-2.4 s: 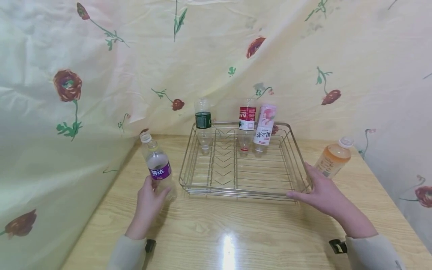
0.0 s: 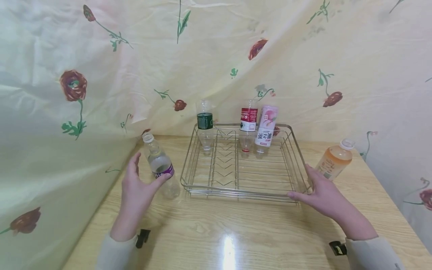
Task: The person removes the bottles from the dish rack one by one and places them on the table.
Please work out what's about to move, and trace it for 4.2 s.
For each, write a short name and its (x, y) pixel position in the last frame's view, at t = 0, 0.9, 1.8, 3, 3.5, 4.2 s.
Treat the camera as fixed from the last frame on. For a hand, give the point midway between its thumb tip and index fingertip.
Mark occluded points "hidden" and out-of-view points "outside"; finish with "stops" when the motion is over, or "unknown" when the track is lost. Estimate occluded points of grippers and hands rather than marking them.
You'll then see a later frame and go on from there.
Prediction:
left hand: (160, 162) (171, 145) (201, 136) (211, 124) (212, 123) (216, 127)

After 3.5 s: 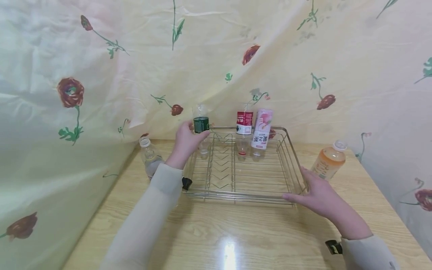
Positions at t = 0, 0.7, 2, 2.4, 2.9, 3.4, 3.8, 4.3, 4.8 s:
clear bottle with dark green label: (202, 128) (202, 129) (202, 129) (202, 129) (202, 128) (202, 127) (204, 125) (208, 124) (215, 124)
left hand: (208, 126) (212, 130) (210, 132) (211, 133) (211, 133) (211, 131) (212, 129) (215, 128) (221, 128)

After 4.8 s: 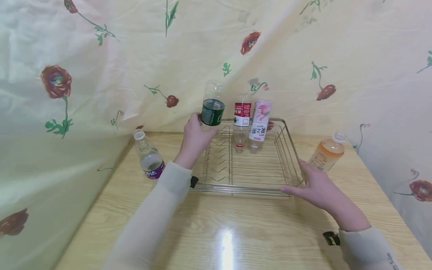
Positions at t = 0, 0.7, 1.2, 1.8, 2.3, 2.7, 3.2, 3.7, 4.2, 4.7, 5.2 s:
clear bottle with dark green label: (212, 116) (221, 124) (223, 134) (228, 149) (229, 155) (232, 160) (238, 169) (248, 176) (253, 184) (255, 185) (264, 181)
left hand: (218, 120) (225, 128) (226, 138) (227, 152) (229, 158) (230, 162) (235, 167) (244, 173) (250, 178) (249, 183) (235, 172)

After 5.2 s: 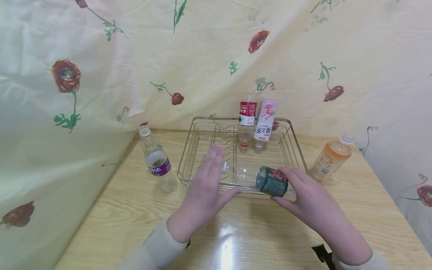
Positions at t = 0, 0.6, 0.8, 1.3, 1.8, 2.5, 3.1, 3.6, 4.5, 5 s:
clear bottle with dark green label: (269, 181) (277, 178) (278, 178) (284, 177) (295, 178) (313, 179) (333, 183) (337, 185) (329, 188) (329, 189)
left hand: (240, 171) (216, 168) (211, 168) (204, 168) (198, 169) (197, 171) stops
right hand: (282, 185) (291, 183) (290, 184) (299, 184) (307, 184) (321, 187) (335, 188) (337, 188) (330, 194) (342, 189)

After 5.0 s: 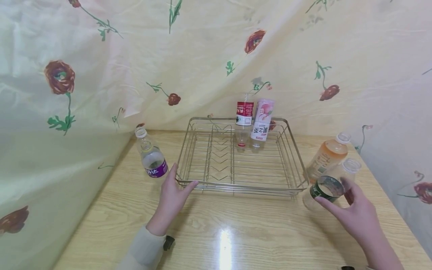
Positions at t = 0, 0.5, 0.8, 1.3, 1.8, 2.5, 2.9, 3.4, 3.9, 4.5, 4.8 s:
right hand: (339, 188) (350, 182) (355, 178) (360, 173) (368, 165) (352, 158) (326, 155) (305, 151) (292, 143) (282, 129) (279, 124)

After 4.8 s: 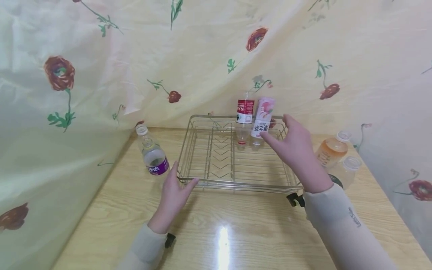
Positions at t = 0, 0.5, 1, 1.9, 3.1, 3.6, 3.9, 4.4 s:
right hand: (280, 123) (276, 119) (273, 122) (270, 127) stops

